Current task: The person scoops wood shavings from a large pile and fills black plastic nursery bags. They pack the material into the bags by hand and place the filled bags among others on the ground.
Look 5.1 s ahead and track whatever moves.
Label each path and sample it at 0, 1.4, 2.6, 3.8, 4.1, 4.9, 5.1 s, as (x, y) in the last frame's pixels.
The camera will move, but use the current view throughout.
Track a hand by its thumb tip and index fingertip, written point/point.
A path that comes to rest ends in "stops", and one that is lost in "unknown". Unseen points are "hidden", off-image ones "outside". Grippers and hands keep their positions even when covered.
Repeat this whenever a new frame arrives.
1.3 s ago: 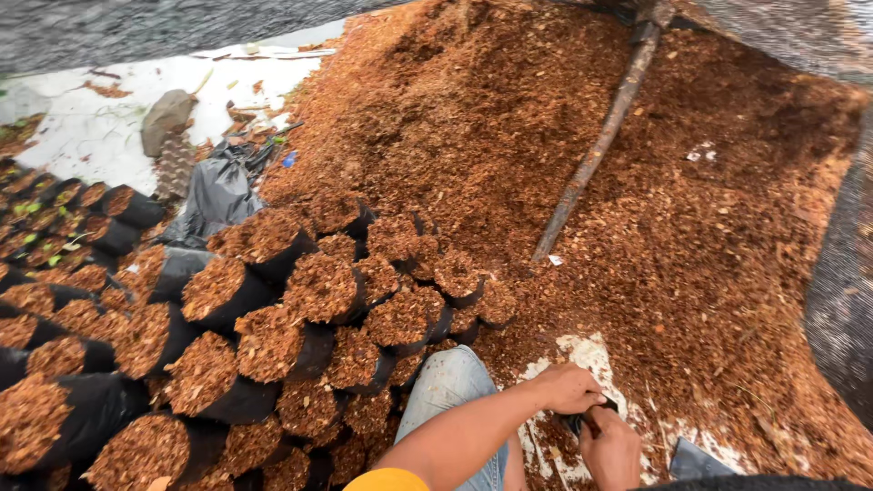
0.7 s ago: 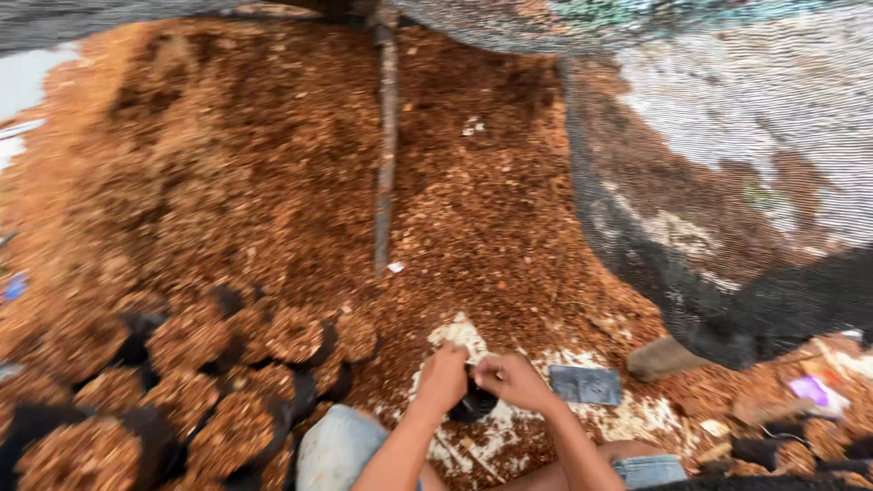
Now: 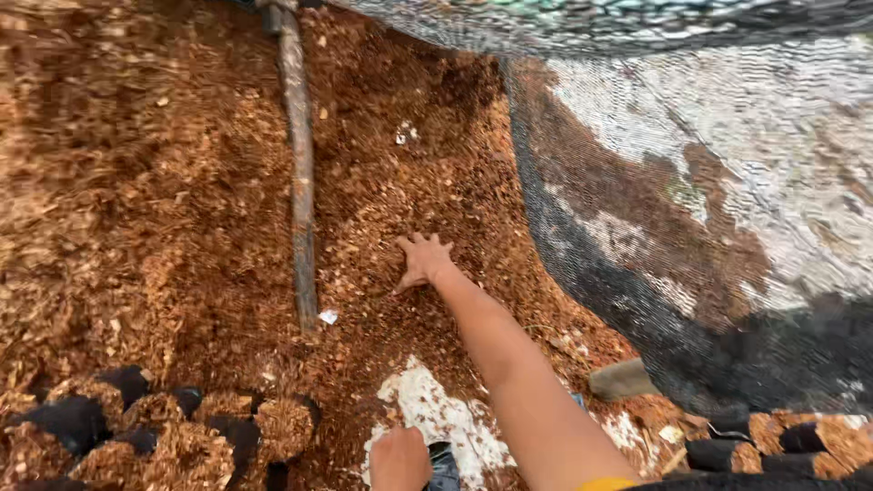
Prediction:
black plastic nursery bag: (439, 468) (448, 462) (452, 463) (447, 490) (450, 489) outside outside
left hand: (422, 453)/(416, 466) (434, 455)/(431, 459) (438, 470)/(436, 457) outside/(447, 474) outside/(440, 479) outside outside/(438, 483)
right hand: (394, 299)/(400, 240) (508, 408)/(499, 390) (548, 418)/(497, 395) (457, 465)/(441, 436) (467, 390)/(492, 354) (439, 471)/(435, 457) (447, 470)/(440, 466)

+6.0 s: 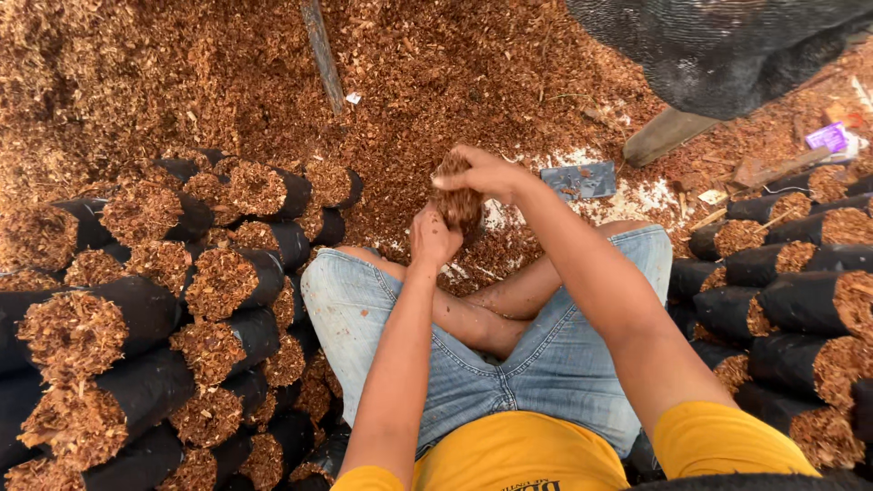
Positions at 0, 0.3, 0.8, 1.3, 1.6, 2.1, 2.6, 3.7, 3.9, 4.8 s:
black plastic nursery bag: (460, 218) (454, 221) (461, 219) (444, 220) (459, 224) (453, 221) (461, 218) (456, 228) (458, 223) (447, 205)
left hand: (456, 217)/(453, 212) (454, 233)/(451, 216) (444, 228)/(436, 208) (430, 235)/(423, 207) (442, 233)/(438, 208) (443, 239)/(436, 205) (455, 237)/(441, 201) (453, 216)/(414, 199) (436, 232)/(431, 215) (429, 218)/(421, 191)
right hand: (435, 183)/(444, 169) (464, 214)/(457, 213) (493, 250)/(516, 197) (460, 196)/(419, 193) (481, 210)/(472, 190) (469, 210)/(464, 192) (483, 254)/(481, 215) (473, 274)/(497, 238) (476, 244)/(484, 210) (476, 262)/(473, 252)

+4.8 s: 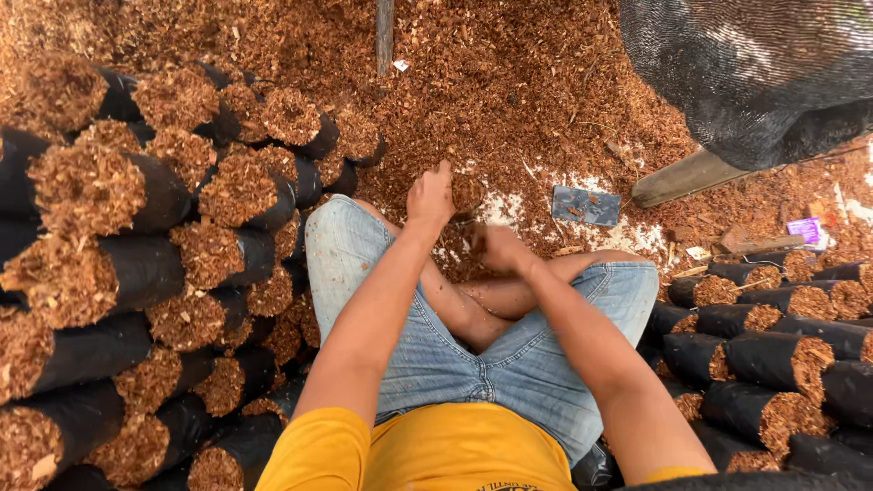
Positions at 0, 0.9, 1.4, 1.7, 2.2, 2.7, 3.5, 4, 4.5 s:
black plastic nursery bag: (464, 195) (468, 200) (455, 193) (452, 205) (442, 185) outside outside outside (236, 400)
left hand: (443, 202)/(442, 175) (458, 193)/(455, 190) (461, 197)/(448, 171) (479, 219)/(458, 179) (467, 204)/(443, 171) outside outside outside (259, 449)/(192, 469)
right hand: (475, 257)/(474, 247) (492, 200)/(498, 172) (509, 198)/(513, 193) (509, 195)/(516, 189) (518, 189)/(523, 186) (501, 200)/(501, 199) (495, 206)/(497, 205) stops

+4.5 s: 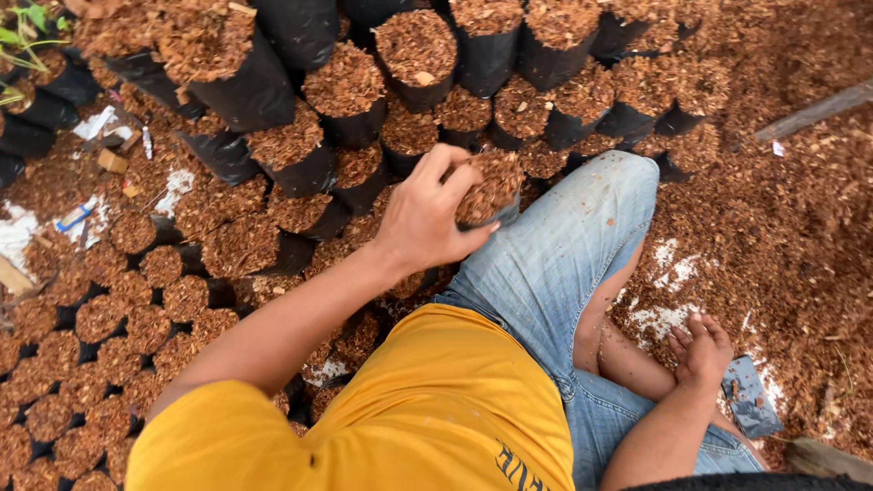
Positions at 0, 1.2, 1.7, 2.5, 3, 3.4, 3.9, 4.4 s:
black plastic nursery bag: (488, 188) (465, 195) (465, 195) (465, 195) (465, 195) hidden hidden hidden
stack of flat black plastic bags: (749, 397) (749, 397) (736, 383) (728, 233) (725, 278) (673, 316) (674, 316) (737, 364)
left hand: (492, 227)/(471, 186) (724, 213)/(740, 202) (727, 218)/(738, 214) (706, 238)/(714, 216) (746, 297)/(740, 263) (684, 321)/(672, 307) (699, 321)/(683, 307) (710, 303)/(699, 291)
right hand: (695, 315)/(701, 317) (648, 246)/(666, 221) (728, 379)/(738, 376) (675, 240)/(677, 229) (739, 308)/(730, 304) (720, 315)/(714, 308) (692, 317)/(717, 306) (763, 377)/(778, 376)

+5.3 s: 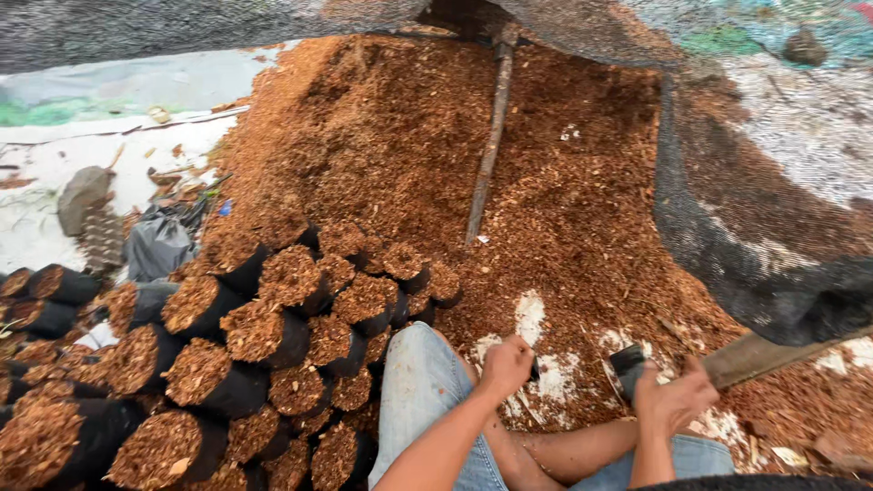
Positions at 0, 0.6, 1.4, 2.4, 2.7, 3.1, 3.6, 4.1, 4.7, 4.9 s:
black plastic nursery bag: (532, 368) (553, 379) (540, 369) (558, 361) (550, 372) (545, 369) (539, 347) (538, 356) stops
left hand: (529, 350)/(528, 350) (529, 392)/(536, 376) (529, 359)/(535, 352) (535, 388)/(540, 373) (535, 367)/(539, 359) (526, 355)/(527, 351) (514, 335)/(516, 334) (513, 342)/(513, 340) (537, 375)/(544, 363) (525, 363)/(533, 356)
right hand: (647, 367)/(682, 366) (578, 376)/(577, 366) (553, 394)/(546, 388) (550, 381)/(548, 379) (542, 385)/(544, 375) (534, 368)/(538, 350) (546, 361)/(546, 349) (542, 372)/(544, 361) (540, 386)/(543, 388) (535, 383)/(534, 377)

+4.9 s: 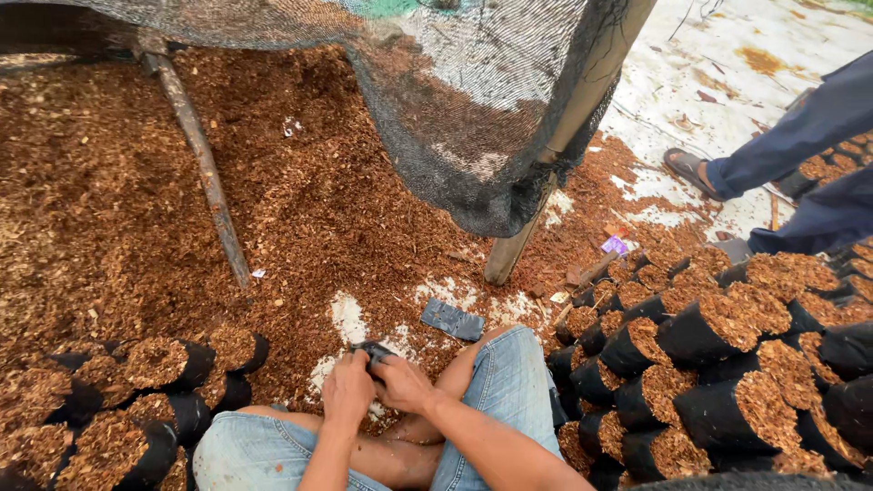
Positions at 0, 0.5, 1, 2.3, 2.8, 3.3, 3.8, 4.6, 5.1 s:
black plastic nursery bag: (372, 357) (308, 316) (321, 322) (335, 327) (346, 330) (336, 319) (333, 320) (340, 320) (333, 318)
left hand: (359, 371)/(364, 359) (282, 321)/(276, 323) (293, 334)/(307, 321) (321, 350)/(314, 317) (340, 355)/(336, 321) (326, 338)/(328, 310) (323, 335)/(323, 306) (331, 338)/(338, 324) (325, 338)/(320, 307)
right hand: (377, 382)/(374, 377) (343, 405)/(340, 382) (295, 299)/(299, 294) (332, 280)/(325, 276) (352, 312)/(339, 296) (341, 328)/(337, 326) (345, 341)/(334, 336) (464, 256)/(465, 256) (360, 302)/(368, 276)

